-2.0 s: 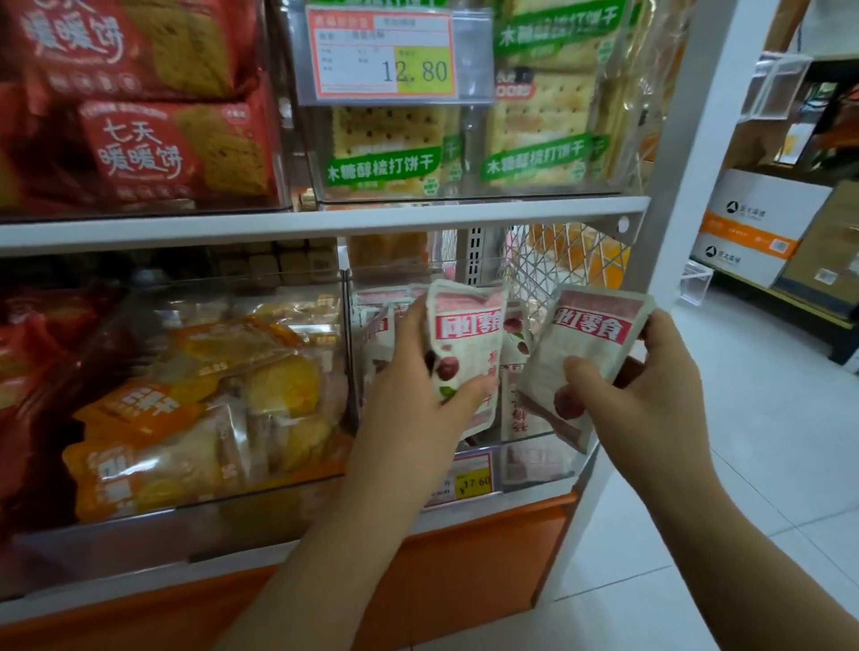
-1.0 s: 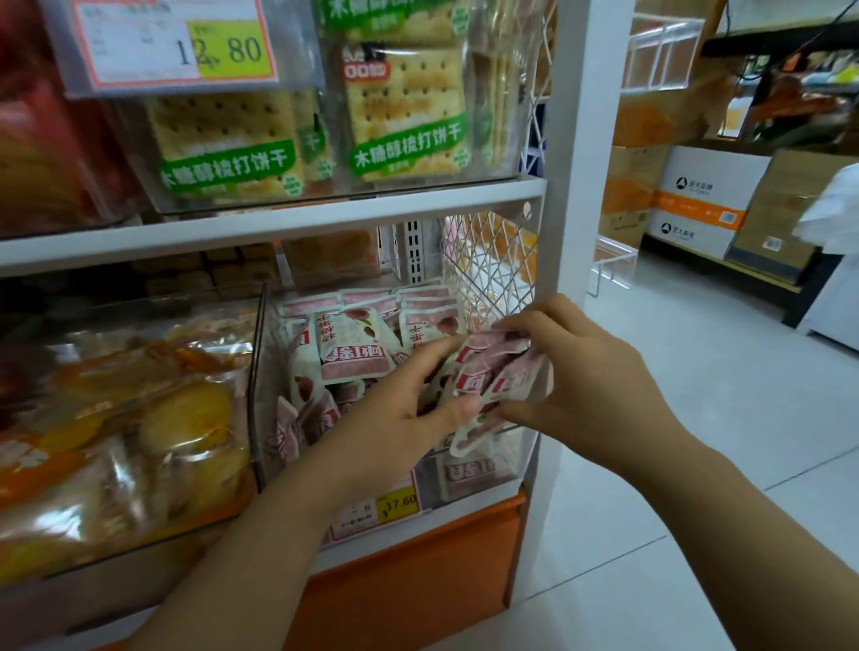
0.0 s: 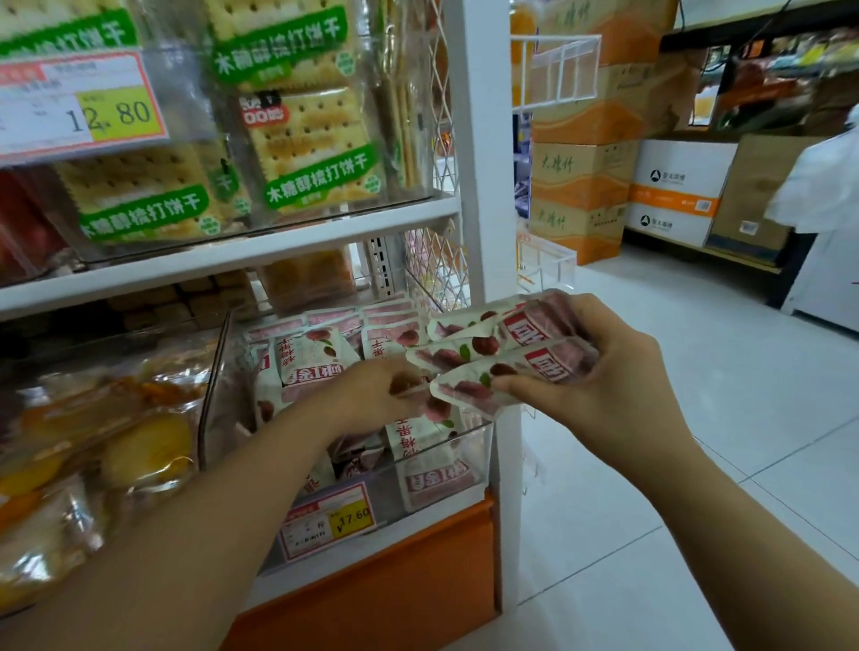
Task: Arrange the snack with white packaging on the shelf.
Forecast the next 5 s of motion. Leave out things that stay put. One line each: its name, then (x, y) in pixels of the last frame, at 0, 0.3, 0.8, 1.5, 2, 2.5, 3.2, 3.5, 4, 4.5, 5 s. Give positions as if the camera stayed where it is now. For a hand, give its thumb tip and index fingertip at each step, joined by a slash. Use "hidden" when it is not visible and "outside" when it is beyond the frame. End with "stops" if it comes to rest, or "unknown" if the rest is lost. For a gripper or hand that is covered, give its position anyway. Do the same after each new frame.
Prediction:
white dried bayberry packet: (497, 333) (493, 333) (411, 399) (385, 467) stops
white dried bayberry packet: (517, 375) (513, 374) (429, 420) (428, 458) stops
white dried bayberry packet: (429, 454) (398, 385) (336, 352) (384, 364) (391, 383) (408, 375) (402, 385) (394, 362) (347, 354) (359, 382) (389, 351)
left hand: (433, 405)/(431, 387) (396, 356)/(387, 351) (330, 376)/(324, 349) (422, 391)/(415, 407) (369, 389)/(373, 390) (375, 428)/(399, 431) (422, 352)/(420, 327) (392, 324)/(395, 315) (348, 358)/(346, 306) (398, 382)/(421, 347) (418, 362)/(417, 335)
right hand: (495, 387)/(523, 307) (488, 384)/(518, 302) (423, 454)/(425, 386) (438, 424)/(392, 399) (429, 422)/(393, 392) (419, 419)/(407, 334) (419, 427)/(388, 379) (421, 424)/(397, 381) (424, 386)/(423, 386) (423, 380)/(429, 389) (409, 416)/(447, 304)

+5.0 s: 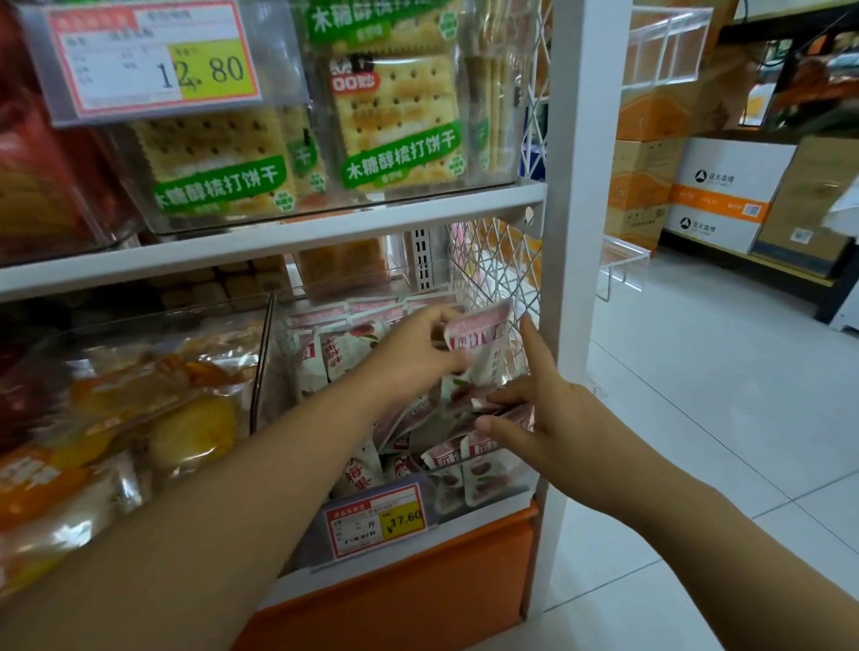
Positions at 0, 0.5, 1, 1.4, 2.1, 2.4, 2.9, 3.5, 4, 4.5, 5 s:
white dried bayberry packet: (444, 470) (444, 470) (436, 468) (434, 470) (441, 468) (438, 470) (438, 469) (433, 449) (471, 413) (472, 415) hidden
white dried bayberry packet: (491, 462) (484, 467) (486, 459) (484, 463) (489, 461) (486, 463) (486, 462) (483, 445) (490, 462) (487, 467) (459, 464)
white dried bayberry packet: (478, 349) (453, 384) (437, 388) (431, 401) (431, 401) (431, 401) hidden hidden hidden hidden hidden
white dried bayberry packet: hidden hidden hidden hidden (448, 357) (439, 348) (464, 351) (467, 372) (470, 375) (470, 375) hidden
white dried bayberry packet: (357, 354) (357, 354) (357, 354) (357, 354) (357, 354) (357, 354) (357, 354) (357, 354) (357, 354) (357, 354) (341, 392)
left hand: (474, 359)/(473, 331) (476, 356)/(479, 376) (446, 386)/(440, 391) (417, 405)/(421, 391) (424, 345)/(421, 343) (404, 321)/(426, 325) (443, 321)/(462, 288) (453, 346)/(472, 328) (441, 411)/(455, 418) (433, 418)/(448, 395) (270, 430)/(296, 400)
right hand: (471, 417)/(517, 301) (444, 429)/(456, 331) (454, 442)/(452, 360) (453, 445)/(451, 369) (459, 440)/(450, 372) (456, 439)/(446, 372) (455, 437)/(445, 368) (486, 432)/(472, 380) (513, 402)/(487, 390) (503, 410)/(478, 391) (389, 422)/(348, 346)

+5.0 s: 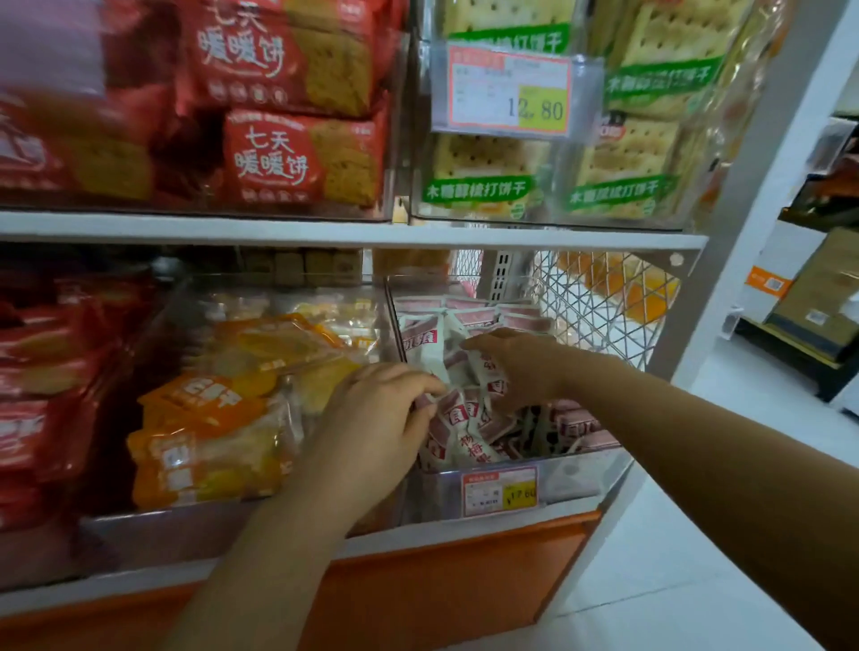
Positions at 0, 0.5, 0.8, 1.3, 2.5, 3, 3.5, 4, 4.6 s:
white dried bayberry packet: (489, 373) (487, 353) (516, 355) (453, 367) (362, 339) (354, 334) (344, 345) (413, 326) (360, 323)
white dried bayberry packet: hidden hidden hidden hidden (528, 303) (504, 303) (515, 308) stops
white dried bayberry packet: (424, 348) (424, 348) (424, 348) (424, 348) (424, 348) (424, 348) (429, 363) (462, 332) (403, 350)
left hand: (437, 394)/(455, 373) (434, 373)/(452, 350) (434, 370)/(457, 344) (463, 395)/(454, 349) (377, 335)/(364, 312) (368, 331)/(357, 306) (348, 333)/(343, 313) (420, 344)/(421, 312) (426, 355)/(401, 323)
right hand: (494, 410)/(459, 336) (506, 370)/(492, 362) (537, 373)/(542, 373) (483, 344)/(468, 374) (540, 294)/(556, 296) (497, 336)/(496, 324) (427, 372)/(442, 325) (457, 356)/(458, 318) (489, 349)/(468, 303)

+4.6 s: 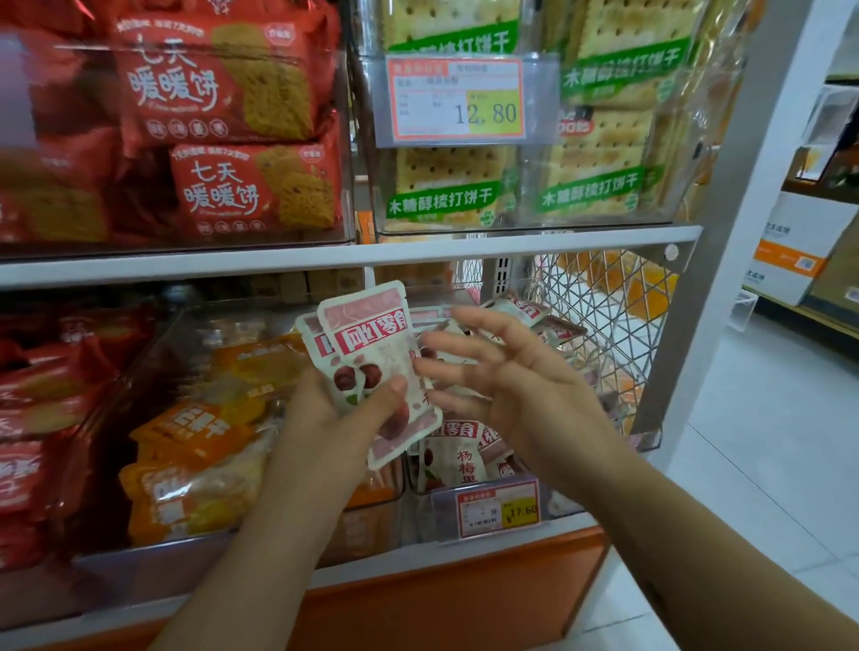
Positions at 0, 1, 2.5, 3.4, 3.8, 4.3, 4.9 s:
white dried bayberry packet: (322, 352) (280, 344) (276, 336) (268, 333) (275, 334) (278, 325) (270, 328)
white dried bayberry packet: (380, 372) (289, 363) (269, 335) (240, 336) (258, 336) (254, 316) (243, 319)
white dried bayberry packet: (454, 454) (516, 355) (506, 313) (506, 313) hidden hidden hidden
white dried bayberry packet: hidden (436, 361) (426, 331) (404, 351) stops
white dried bayberry packet: hidden (438, 444) (438, 444) (439, 426) (495, 314) (482, 314) (462, 321)
left hand: (404, 375)/(379, 343) (354, 363)/(332, 334) (352, 354)/(325, 325) (347, 353)/(319, 322) (353, 357)/(326, 326) (352, 349)/(327, 321) (347, 351)/(321, 322)
right hand: (470, 365)/(443, 319) (564, 319)/(556, 320) (469, 369)/(463, 332) (440, 436)/(423, 368) (518, 281)/(517, 276) (493, 286)/(503, 274) (451, 336)/(478, 308)

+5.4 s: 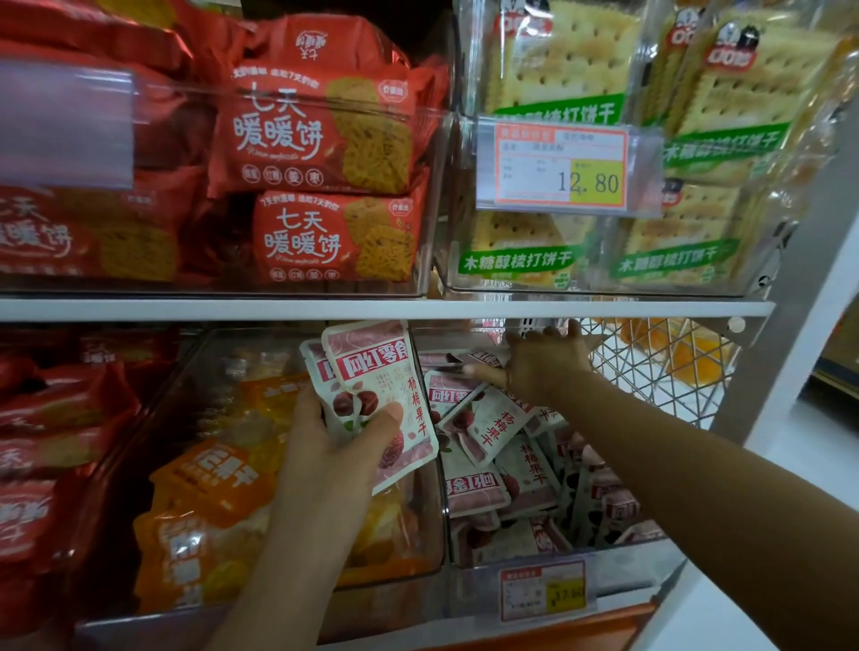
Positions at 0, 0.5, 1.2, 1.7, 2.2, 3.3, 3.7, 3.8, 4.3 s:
white dried bayberry packet: (383, 401) (384, 405) (377, 406) (381, 404) (382, 405) (557, 453) (531, 508) (524, 512) (507, 508)
left hand: (399, 405)/(371, 369) (404, 412)/(376, 373) (398, 413)/(371, 374) (400, 409)/(375, 371) (405, 409)/(380, 374) (561, 502)/(556, 427) (511, 554)/(510, 510) (498, 553)/(504, 517) (498, 497)/(486, 500)
right hand: (468, 369)/(509, 348) (491, 520)/(471, 467) (505, 478)/(486, 478) (545, 514)/(531, 518) (527, 497)/(515, 490) (596, 488)/(604, 489) (557, 508)/(568, 519) (551, 512)/(555, 524) (536, 527)/(526, 478)

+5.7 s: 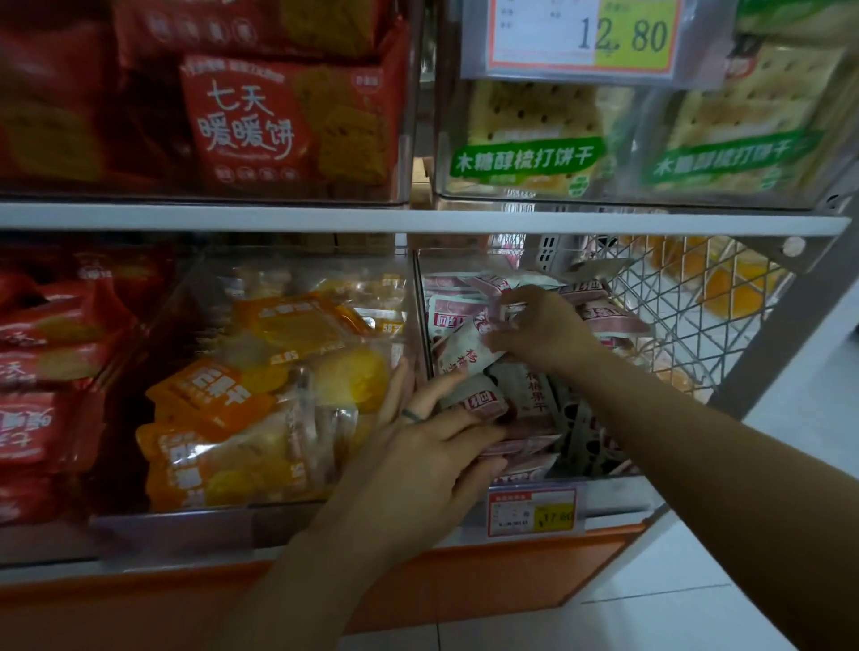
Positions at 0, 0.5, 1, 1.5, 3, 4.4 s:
white dried bayberry packet: (521, 447) (518, 442) (514, 440) (511, 433) (499, 432) (498, 437)
white dried bayberry packet: (468, 350) (485, 408) (488, 424) (494, 421) hidden hidden
white dried bayberry packet: hidden hidden (467, 365) (465, 350) (483, 393) (486, 403)
white dried bayberry packet: hidden hidden hidden hidden (615, 421) (571, 462)
left hand: (501, 450)/(501, 430) (504, 447)/(494, 431) (504, 449)/(488, 438) (503, 448)/(488, 434) (463, 439)/(466, 423) (472, 454)/(473, 432)
right hand: (482, 337)/(497, 303) (505, 393)/(476, 390) (481, 367)/(477, 364) (475, 338)/(464, 337) (658, 394)/(626, 409) (477, 365)/(457, 350)

